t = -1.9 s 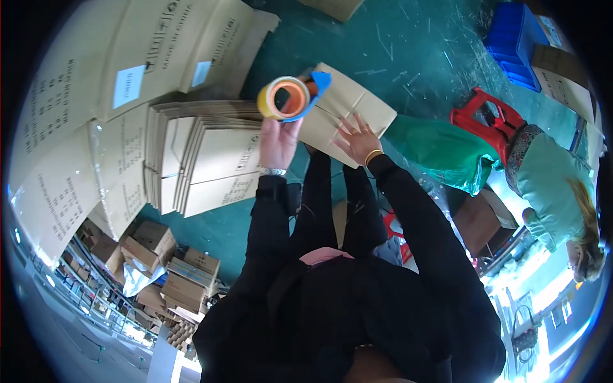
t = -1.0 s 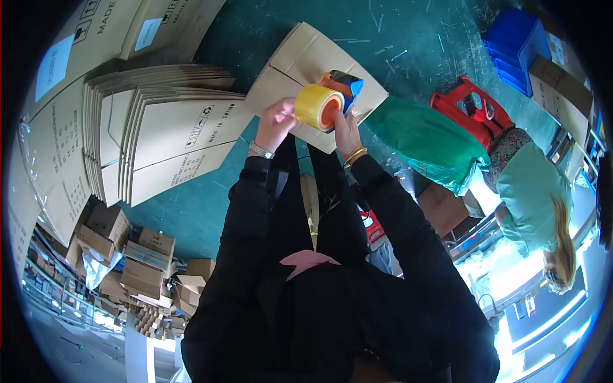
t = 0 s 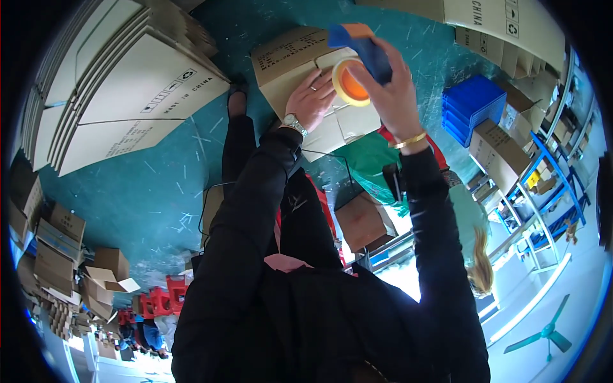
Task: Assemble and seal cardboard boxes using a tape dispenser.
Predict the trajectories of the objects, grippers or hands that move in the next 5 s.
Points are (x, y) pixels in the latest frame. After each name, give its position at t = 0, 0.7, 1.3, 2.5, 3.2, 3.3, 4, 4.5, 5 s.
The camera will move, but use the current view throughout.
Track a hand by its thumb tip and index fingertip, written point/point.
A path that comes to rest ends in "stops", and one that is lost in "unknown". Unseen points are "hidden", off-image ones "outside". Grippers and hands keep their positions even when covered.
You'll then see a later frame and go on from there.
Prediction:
blue and orange tape dispenser: (359, 65) (318, 54) (337, 54) (330, 67) (331, 67) (333, 65) (329, 44) (315, 54) (319, 69)
left hand: (330, 99)/(338, 78) (340, 104)/(348, 86) (338, 101)/(347, 84) (306, 48)/(299, 36) outside outside/(233, 8) (335, 131)/(346, 105) stops
right hand: (359, 67)/(376, 44) (299, 44)/(310, 35) (350, 27)/(333, 38) (355, 50)/(326, 50) (355, 49)/(328, 50) (356, 48)/(330, 50) (330, 21)/(334, 25) (291, 43)/(312, 36) (306, 64)/(325, 52)

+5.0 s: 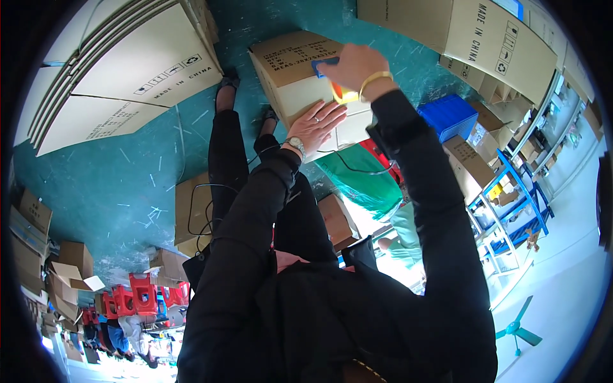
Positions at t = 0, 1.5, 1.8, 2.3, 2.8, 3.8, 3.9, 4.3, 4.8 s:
blue and orange tape dispenser: (335, 79) (341, 139) (342, 150) (340, 160) (343, 173) (342, 135) (358, 138) (375, 182) (377, 166)
brown cardboard box: (309, 93) (325, 104) (328, 111) (326, 110) (327, 112) (322, 95) (314, 93) (348, 102) (348, 102)
left hand: (332, 136)/(345, 115) (340, 97)/(345, 74) (345, 111)/(356, 84) (340, 112)/(353, 82) (339, 113)/(352, 83) (332, 89)/(333, 52) (320, 81)/(297, 46) (363, 135)/(349, 123) (369, 133)/(367, 135)
right hand: (327, 72)/(343, 64) (332, 150)/(346, 132) (334, 161)/(349, 144) (333, 170)/(344, 155) (335, 183)/(349, 169) (335, 141)/(346, 131) (347, 142)/(362, 136) (357, 190)/(385, 186) (359, 177)/(387, 169)

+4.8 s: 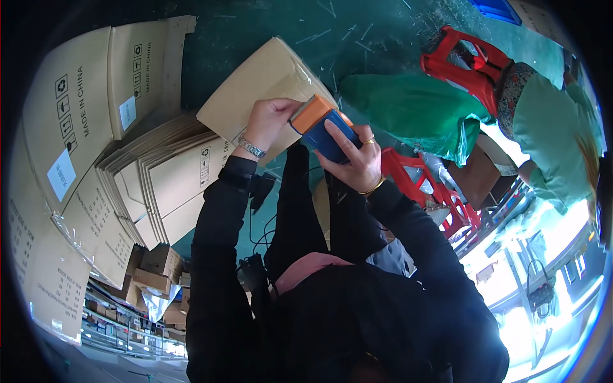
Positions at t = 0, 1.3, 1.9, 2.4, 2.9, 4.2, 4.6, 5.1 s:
blue and orange tape dispenser: (325, 128) (342, 107) (362, 133) (346, 113) (352, 106) (302, 121) stops
brown cardboard box: (265, 96) (275, 95) (284, 96) (283, 95) (287, 98) (297, 90) stops
left hand: (296, 103)/(304, 102) (278, 39)/(231, 28) (274, 36)/(233, 27) (274, 42)/(235, 29) (278, 39)/(240, 24) (272, 43)/(267, 40) (280, 49)/(275, 41) (284, 46)/(282, 44)
right hand: (323, 154)/(329, 125) (339, 132)/(345, 100) (359, 153)/(364, 127) (342, 130)/(346, 108) (345, 116)/(351, 103) (329, 114)/(344, 102) (332, 105)/(341, 99) (332, 100)/(333, 100)

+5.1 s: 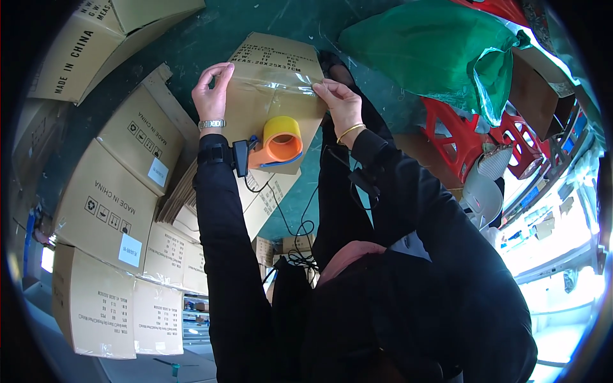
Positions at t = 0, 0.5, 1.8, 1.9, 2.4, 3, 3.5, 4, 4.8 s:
blue and orange tape dispenser: (277, 143) (277, 143) (279, 157) (280, 183) (281, 208) (266, 180) (268, 180) (334, 185) (325, 165)
brown cardboard box: (273, 96) (282, 88) (260, 134) (253, 140) (260, 157) stops
left hand: (231, 67)/(229, 66) (227, 62)/(223, 51) (239, 168)/(232, 153) (244, 178)/(241, 161) (245, 185)/(247, 181) (215, 147)/(210, 142) (223, 145)/(213, 140) (223, 146)/(213, 137) (219, 147)/(190, 145)
right hand: (315, 88)/(318, 85) (259, 99)/(246, 76) (296, 170)/(292, 156) (299, 194)/(295, 179) (296, 217)/(299, 205) (275, 187)/(283, 181) (277, 188)/(290, 182) (339, 191)/(348, 185) (321, 157)/(331, 157)

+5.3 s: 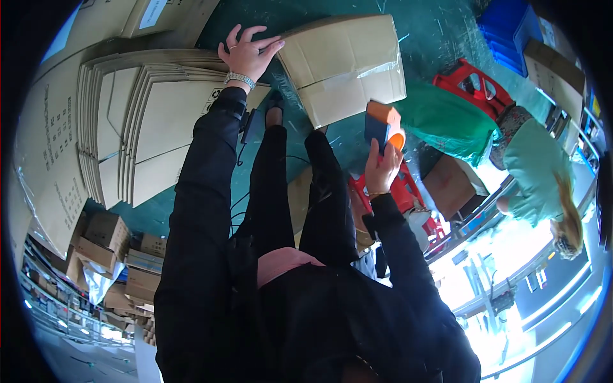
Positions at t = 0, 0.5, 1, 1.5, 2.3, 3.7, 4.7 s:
blue and orange tape dispenser: (384, 127) (381, 66) (381, 80) (381, 80) hidden (385, 69) (428, 42)
brown cardboard box: (342, 69) (344, 64) (343, 68) (335, 69) (331, 69) (355, 70) (349, 53)
left hand: (284, 46)/(277, 40) (282, 46)/(268, 48) (329, 132)/(323, 128) (320, 119)/(318, 116) (314, 111)/(307, 108) (310, 99)/(299, 90) (289, 73)/(289, 69)
right hand: (374, 139)/(382, 142) (376, 86)/(389, 80) (291, 50)/(282, 33) (282, 53)/(284, 43) (276, 36)/(268, 27) (370, 83)/(386, 86) (416, 50)/(421, 55)

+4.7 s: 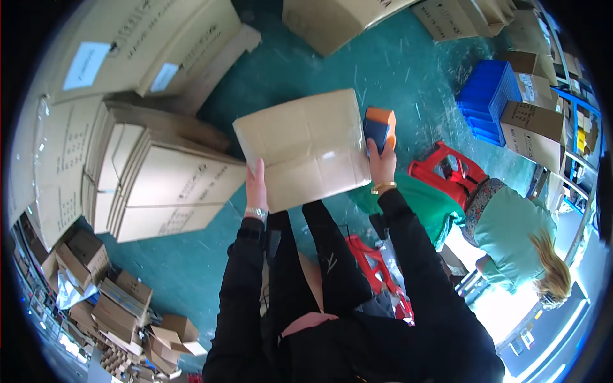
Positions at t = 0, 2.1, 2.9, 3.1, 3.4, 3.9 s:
blue and orange tape dispenser: (380, 130) (473, 118) (478, 135) (478, 134) (473, 115) (436, 148)
right hand: (367, 141)/(374, 145) (470, 113)/(462, 114) (474, 137)/(466, 139) (474, 134)/(465, 139) (469, 123)/(457, 130) (429, 158)/(426, 156)

